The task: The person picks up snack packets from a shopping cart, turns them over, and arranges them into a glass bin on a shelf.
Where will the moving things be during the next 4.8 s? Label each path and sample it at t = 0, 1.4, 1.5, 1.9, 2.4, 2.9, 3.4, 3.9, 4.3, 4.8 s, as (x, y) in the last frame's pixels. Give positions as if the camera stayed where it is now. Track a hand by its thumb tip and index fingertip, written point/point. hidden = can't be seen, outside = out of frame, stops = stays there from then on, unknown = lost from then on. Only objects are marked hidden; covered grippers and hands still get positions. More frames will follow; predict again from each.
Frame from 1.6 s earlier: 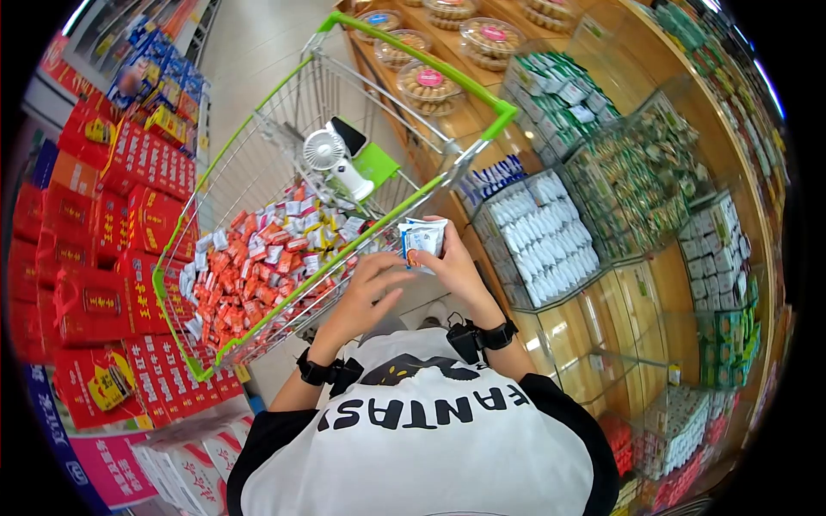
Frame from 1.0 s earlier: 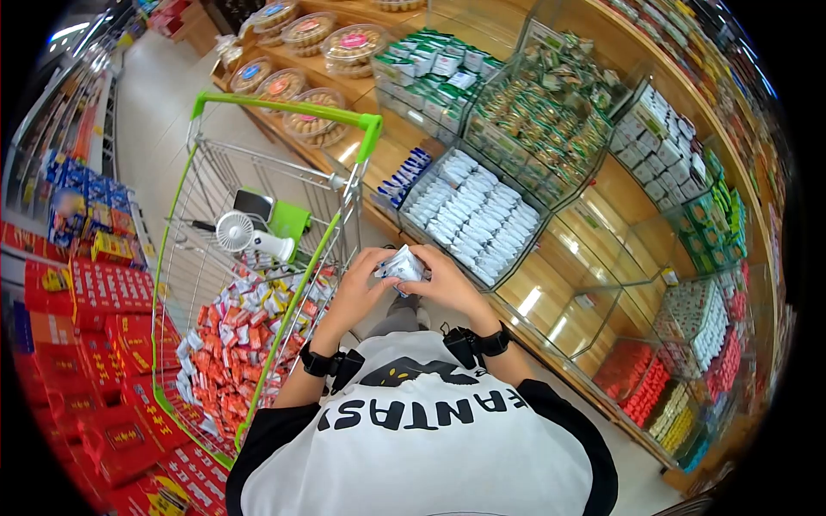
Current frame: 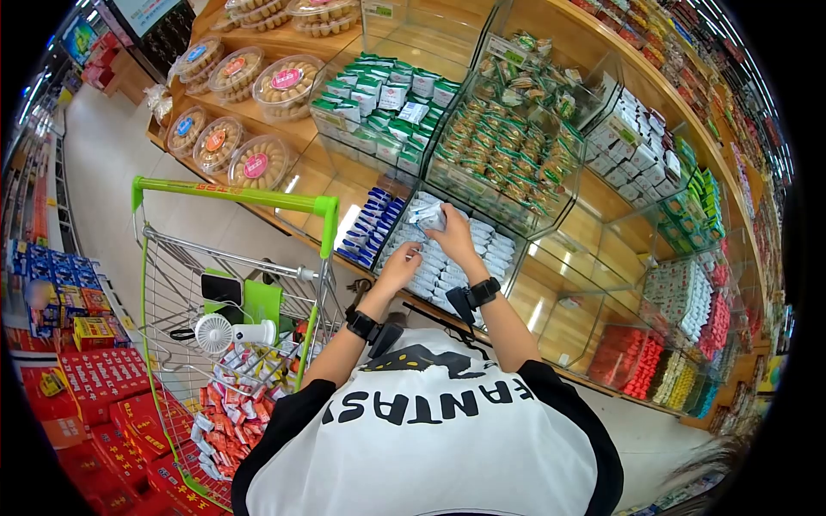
bunch of white and blue snack packets: (429, 215) (415, 224) (414, 223) (412, 225) (412, 224) (412, 229) (411, 235) hidden hidden hidden
left hand: (418, 254)/(419, 245) (410, 241)/(409, 232) (410, 238)/(410, 230) (411, 235)/(410, 232) (409, 236)/(411, 234) (407, 240)/(408, 234) (404, 244)/(413, 234) (378, 315)/(389, 305) (355, 380)/(366, 371) (315, 421)/(325, 411)
right hand: (426, 229)/(440, 206) (420, 232)/(419, 216) (419, 231)/(419, 213) (421, 235)/(413, 219) (417, 235)/(410, 223) (417, 238)/(412, 229) (455, 232)/(451, 223) (403, 288)/(395, 280) (364, 352)/(356, 348) (323, 396)/(327, 396)

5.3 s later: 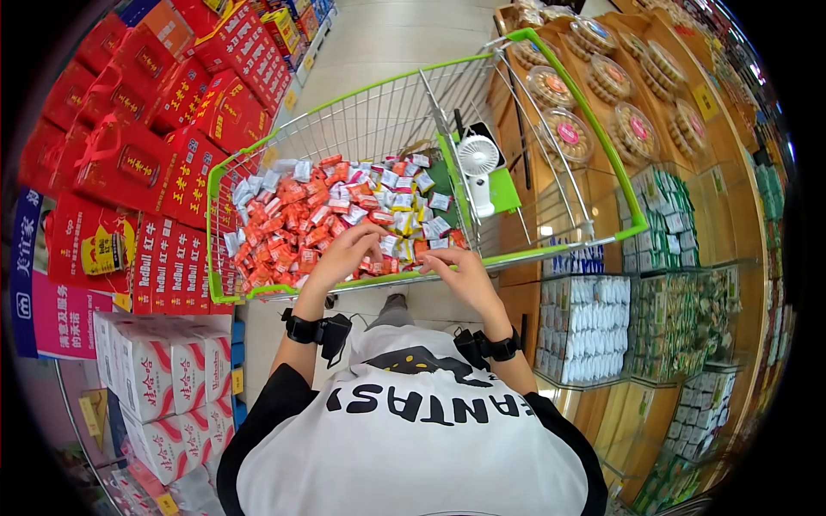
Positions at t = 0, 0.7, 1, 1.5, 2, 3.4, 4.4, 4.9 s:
bunch of white and blue snack packets: hidden (277, 168) (277, 168) (284, 169) (285, 170) (337, 202) (357, 199) (366, 199)
left hand: (375, 232)/(386, 233) (291, 176)/(294, 183) (283, 169)/(287, 164) (288, 173)/(288, 168) (291, 175)/(292, 171) (311, 198)/(325, 192) (301, 174)/(294, 170) (313, 167)/(316, 160)
right hand: (428, 257)/(422, 253) (358, 209)/(355, 206) (349, 203)/(347, 199) (348, 208)/(347, 205) (344, 212)/(347, 211) (345, 222)/(347, 204) (356, 208)/(366, 199) (371, 201)/(376, 191)

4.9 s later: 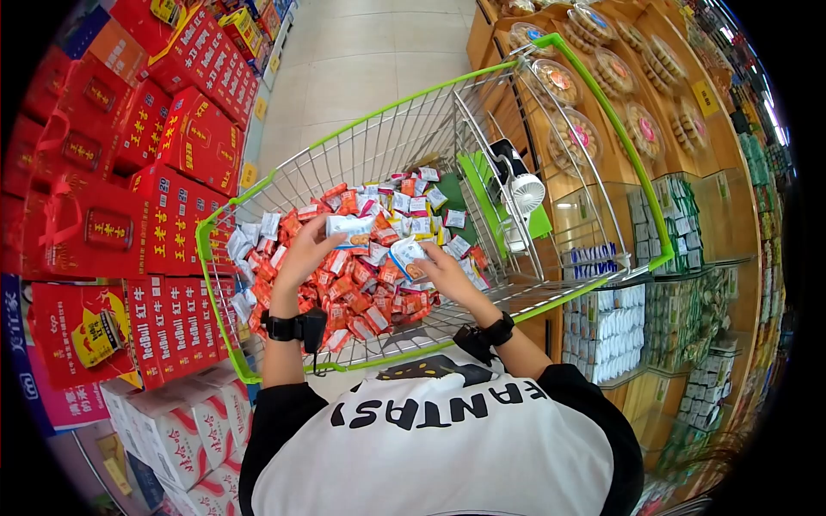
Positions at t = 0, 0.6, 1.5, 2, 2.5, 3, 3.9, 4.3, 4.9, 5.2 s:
bunch of white and blue snack packets: (409, 258) (442, 283) (561, 332) (613, 358) (634, 352) (641, 313) (628, 298) (626, 297) stops
left hand: (344, 232)/(342, 219) (433, 294)/(431, 270) (554, 342)/(557, 310) (606, 364)/(615, 340) (626, 357)/(635, 338) (624, 313)/(624, 304) (619, 307)/(617, 309) (619, 308)/(617, 310) (616, 305)/(610, 300) (618, 300)/(612, 301)
right hand: (416, 260)/(415, 244) (466, 264)/(444, 257) (555, 351)/(564, 315) (607, 373)/(614, 348) (627, 365)/(635, 346) (636, 318)/(643, 313) (621, 303)/(633, 300) (620, 304)/(631, 298) stops

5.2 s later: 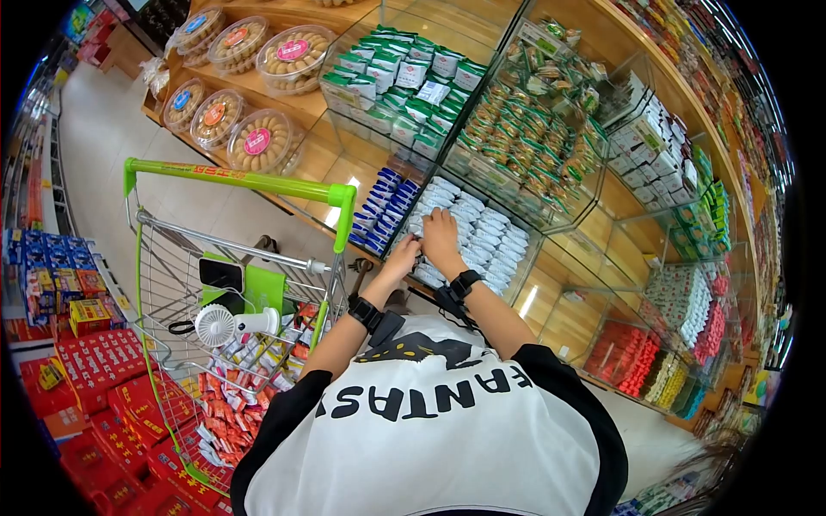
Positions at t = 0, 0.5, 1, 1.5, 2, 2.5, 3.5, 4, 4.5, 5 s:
bunch of white and blue snack packets: (416, 227) (417, 228) (414, 227) (414, 225) (411, 226) (422, 235) (422, 252) hidden hidden hidden
left hand: (415, 237)/(420, 236) (414, 236)/(424, 239) (414, 233)/(425, 238) (413, 230)/(422, 235) (411, 231)/(422, 235) (415, 235)/(419, 231) (411, 257)/(417, 244) (391, 342)/(399, 321) (349, 397)/(348, 379) (287, 441)/(280, 429)
right hand: (424, 235)/(427, 221) (427, 236)/(423, 221) (424, 234)/(420, 222) (422, 237)/(416, 219) (419, 234)/(414, 220) (431, 247)/(427, 237) (463, 239)/(459, 229) (425, 308)/(416, 301) (371, 369)/(356, 369) (307, 421)/(294, 421)

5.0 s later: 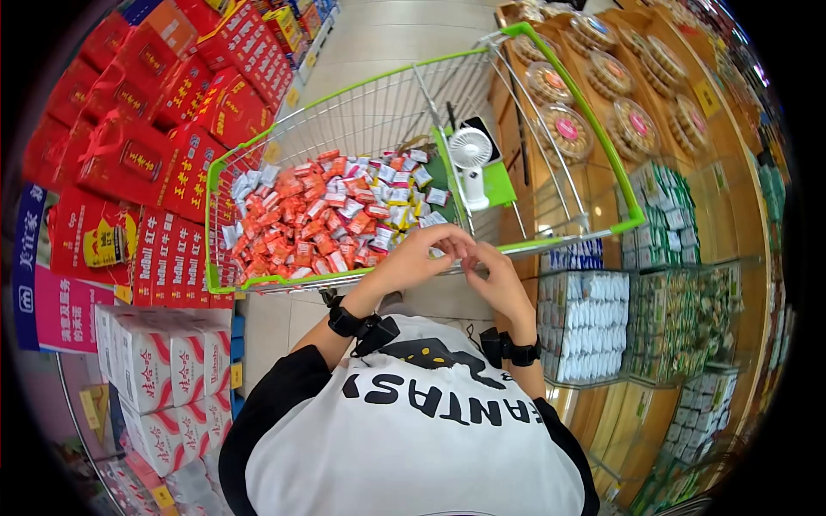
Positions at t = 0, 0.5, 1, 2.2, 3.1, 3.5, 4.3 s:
bunch of white and blue snack packets: (231, 235) (231, 235) (231, 235) (236, 225) (234, 207) (296, 203) (387, 233)
left hand: (449, 257)/(470, 243) (313, 196)/(316, 179) (237, 221)/(229, 211) (245, 227)/(244, 223) (240, 214)/(235, 205) (293, 209)/(289, 197) (377, 241)/(381, 202)
right hand: (471, 270)/(466, 256) (386, 230)/(375, 219) (332, 215)/(324, 209) (323, 211)/(317, 205) (338, 211)/(332, 205) (347, 219)/(340, 207) (404, 228)/(407, 211)

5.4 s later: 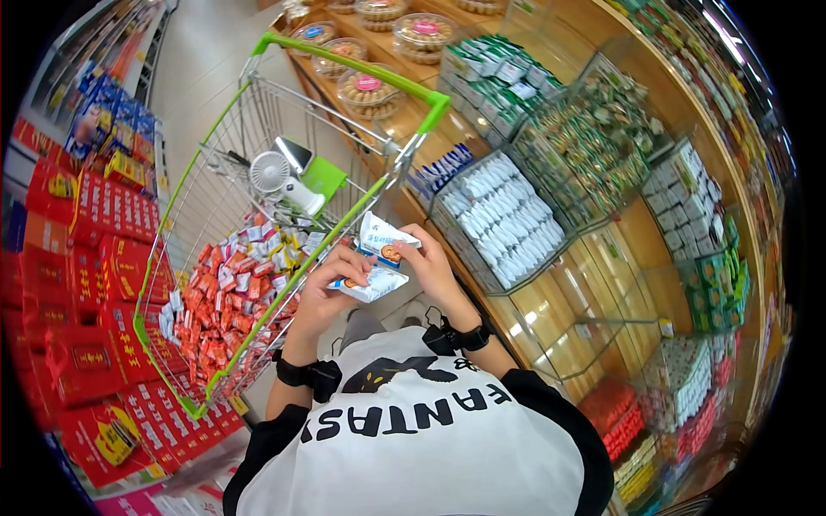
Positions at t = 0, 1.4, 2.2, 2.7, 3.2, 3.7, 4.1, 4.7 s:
bunch of white and blue snack packets: (376, 258) (463, 191) (471, 151) (480, 151) (469, 173) (467, 181) (466, 181) (465, 189)
left hand: (367, 295)/(364, 281) (445, 202)/(456, 192) (460, 176)/(465, 166) (461, 168)/(470, 153) (456, 193)/(461, 184) (457, 197)/(464, 189) (456, 198)/(461, 191) (452, 200)/(457, 194)
right hand: (395, 239)/(392, 238) (484, 199)/(478, 191) (470, 155)/(482, 154) (477, 159)/(487, 151) (464, 179)/(479, 168) (462, 188)/(479, 177) (462, 188)/(478, 178) (466, 199)/(478, 181)

